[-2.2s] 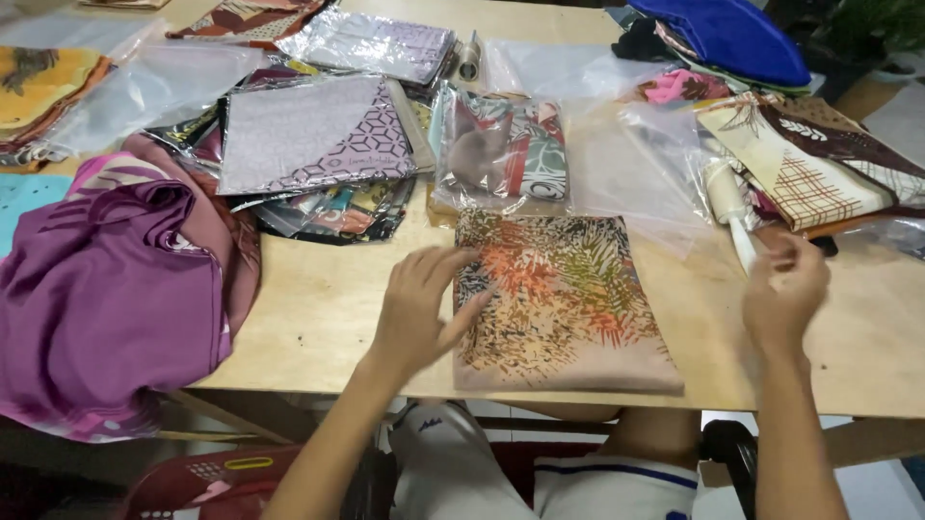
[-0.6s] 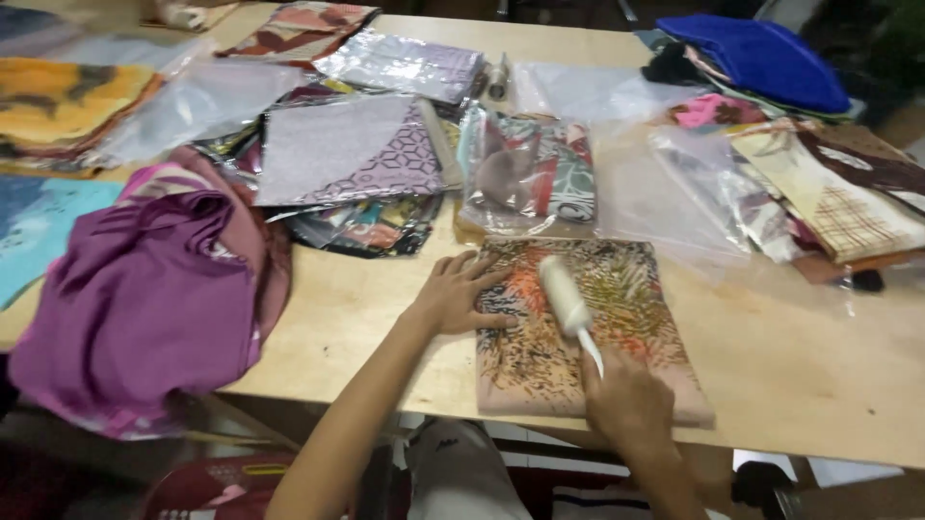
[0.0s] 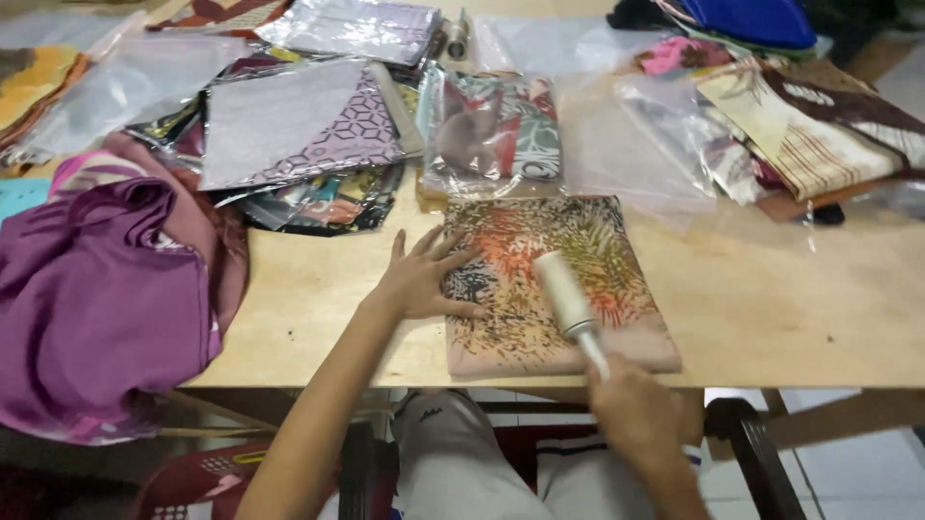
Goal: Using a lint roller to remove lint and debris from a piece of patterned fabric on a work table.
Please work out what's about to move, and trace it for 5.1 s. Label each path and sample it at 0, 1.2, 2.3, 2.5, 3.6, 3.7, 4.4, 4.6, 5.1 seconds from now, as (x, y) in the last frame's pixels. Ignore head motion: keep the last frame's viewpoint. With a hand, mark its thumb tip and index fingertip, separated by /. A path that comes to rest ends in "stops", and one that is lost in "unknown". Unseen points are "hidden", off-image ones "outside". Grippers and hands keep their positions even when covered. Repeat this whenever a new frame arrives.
lint roller with white handle: (574, 311) (623, 283) (466, 256) (422, 261) (490, 293) (485, 312) (579, 316) (592, 365) (655, 383)
left hand: (480, 321)/(480, 248) (477, 323)/(478, 249) (398, 223)/(393, 196) (363, 216)/(369, 201) (440, 267)/(445, 249) (445, 269)/(445, 249) (444, 265)/(447, 243) stops
right hand: (594, 371)/(609, 381) (627, 339)/(641, 339) (471, 305)/(480, 321) (439, 304)/(453, 323) (550, 311)/(534, 293) (545, 326)/(537, 316) (639, 338)/(621, 313) (650, 357)/(623, 339) (712, 370)/(694, 356)

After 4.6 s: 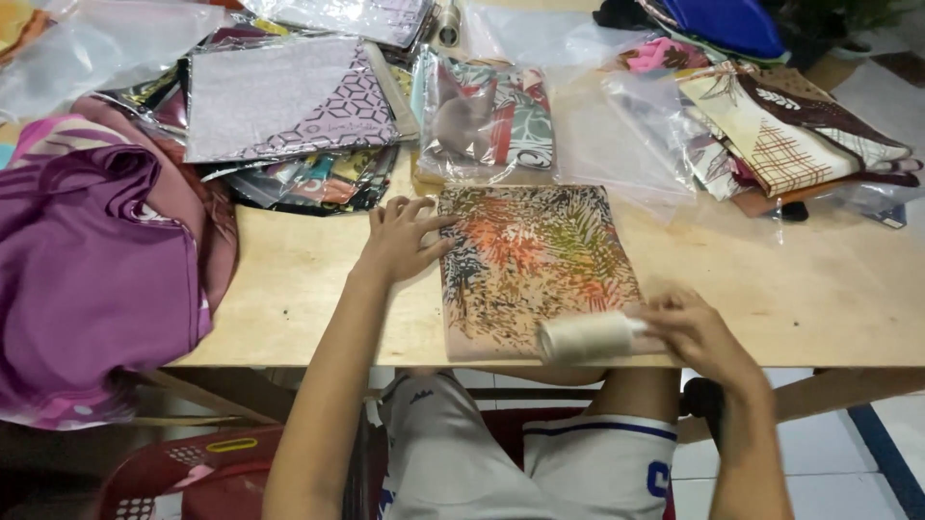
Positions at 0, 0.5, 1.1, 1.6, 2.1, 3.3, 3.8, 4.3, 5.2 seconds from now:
lint roller with white handle: (601, 335) (657, 353) (616, 182) (582, 207) (552, 222) (509, 205) stops
left hand: (454, 240)/(455, 220) (452, 237)/(452, 216) (582, 392)/(615, 339) (571, 391)/(615, 335) (568, 395)/(616, 338) (592, 345)/(574, 287) (563, 329)/(586, 296) (590, 336)/(582, 293) (607, 341)/(591, 281)
right hand: (651, 330)/(626, 313) (707, 342)/(690, 329) (649, 210)/(646, 195) (619, 216)/(622, 206) (591, 219)/(582, 215) (763, 217)/(786, 225) unknown

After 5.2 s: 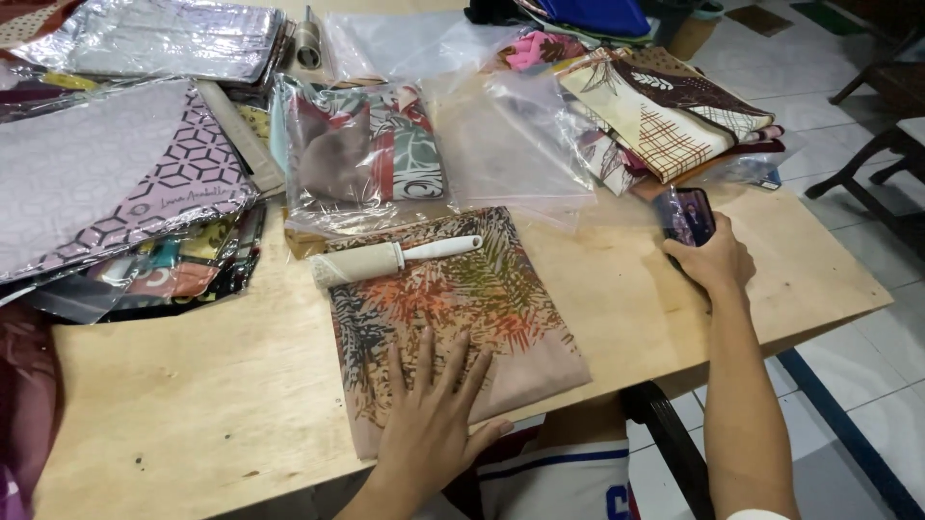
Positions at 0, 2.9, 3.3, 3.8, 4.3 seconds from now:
lint roller with white handle: (390, 257) (390, 257) (374, 271) (384, 295) (444, 225)
black smartphone: (689, 220) hidden hidden hidden (700, 264)
left hand: (512, 423)/(485, 350) (493, 442)/(484, 367) (495, 469)/(472, 379) (495, 473)/(475, 381) (488, 467)/(463, 383)
right hand: (666, 246)/(709, 219) (616, 247)/(612, 228) (421, 288)/(406, 257) (437, 283)/(414, 270) (493, 256)/(477, 238)

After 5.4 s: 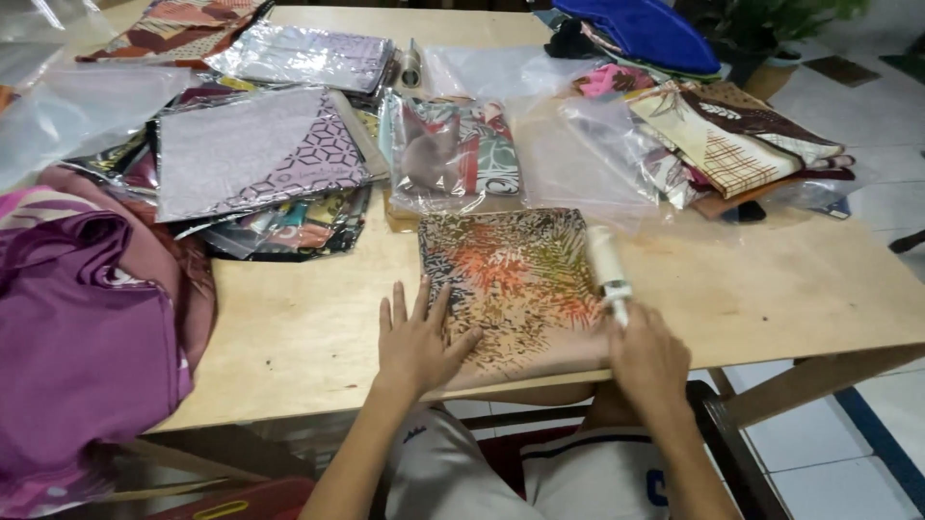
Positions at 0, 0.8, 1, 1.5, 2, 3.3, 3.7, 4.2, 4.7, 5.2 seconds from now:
lint roller with white handle: (610, 277) (512, 334) (437, 367) (452, 288) (465, 256) (599, 294) (634, 319) (606, 319) (624, 277) (570, 247)
left hand: (484, 336)/(448, 290) (421, 294)/(407, 267) (383, 283)/(382, 260) (374, 273)/(379, 253) (423, 293)/(413, 269) (456, 321)/(428, 279) (456, 319)/(427, 277) (472, 341)/(437, 269) (474, 358)/(458, 296) (477, 356)/(457, 292)
right hand: (606, 329)/(616, 313) (548, 393)/(555, 368) (481, 415)/(484, 385) (467, 341)/(473, 323) (478, 311)/(483, 290) (608, 345)/(621, 330) (630, 379)/(645, 360) (630, 385)/(638, 367) (621, 321)/(631, 315) (593, 287)/(601, 278)

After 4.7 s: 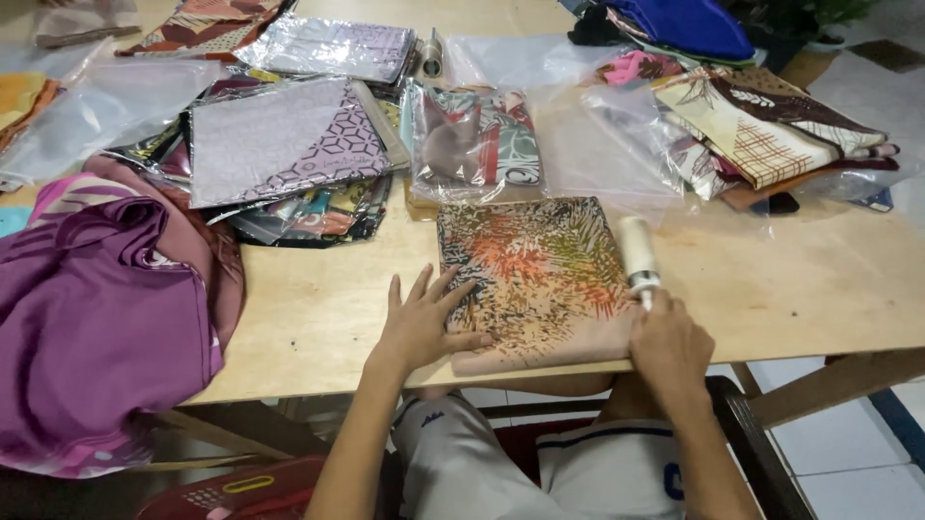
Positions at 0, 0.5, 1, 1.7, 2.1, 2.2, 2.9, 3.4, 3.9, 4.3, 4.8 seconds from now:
lint roller with white handle: (640, 267) (587, 237) (596, 228) (447, 272) (494, 254) (474, 282) (493, 352) (581, 322) (638, 280) (576, 249) (606, 221)
left hand: (489, 344)/(473, 284) (491, 342)/(472, 280) (490, 345)/(469, 281) (473, 308)/(427, 235) (441, 276)/(418, 233) (435, 274)/(417, 234) (435, 276)/(421, 238) (483, 318)/(457, 287) (483, 326)/(456, 290) stops
right hand: (637, 313)/(648, 306) (609, 278)/(617, 269) (592, 275)/(601, 270) (478, 308)/(482, 295) (508, 312)/(509, 288) (506, 334)/(507, 312) (554, 391)/(547, 362) (621, 387)/(630, 369) (635, 340)/(650, 319) (597, 305)/(604, 291) (602, 270)/(608, 264)

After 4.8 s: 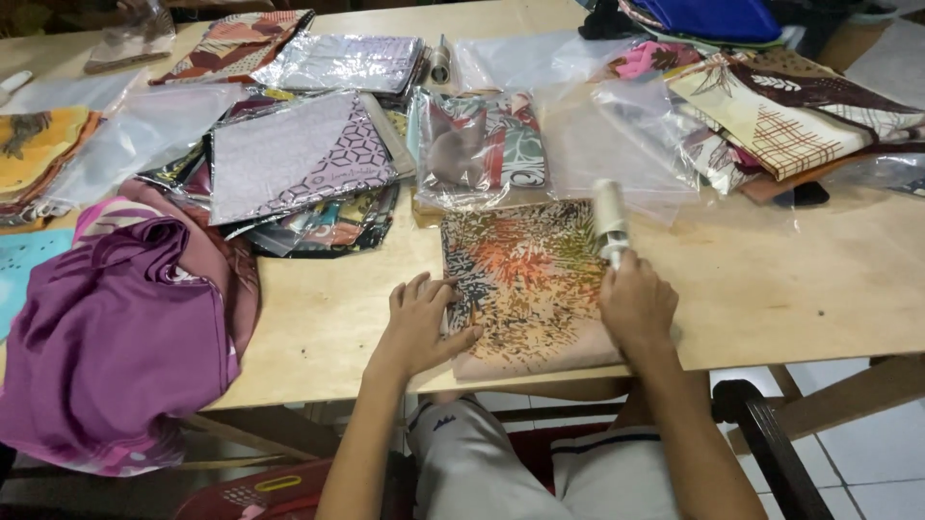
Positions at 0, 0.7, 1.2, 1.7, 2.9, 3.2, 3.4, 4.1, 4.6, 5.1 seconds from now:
lint roller with white handle: (610, 225) (534, 241) (460, 274) (510, 289) (585, 278) (577, 256) (627, 239) (595, 235) (614, 237) (490, 247)
left hand: (478, 335)/(459, 303) (473, 315)/(456, 292) (455, 292)/(438, 254) (447, 293)/(428, 253) (485, 327)/(471, 290) (483, 329)/(472, 291) (484, 329)/(471, 292) (485, 331)/(470, 295) (482, 331)/(468, 295) (454, 300)/(442, 266)
right hand: (606, 277)/(614, 270) (547, 306)/(552, 300) (500, 310)/(502, 296) (539, 353)/(543, 332) (615, 335)/(620, 321) (604, 310)/(609, 301) (618, 292)/(627, 284) (604, 285)/(608, 279) (615, 281)/(622, 277) (512, 300)/(515, 286)

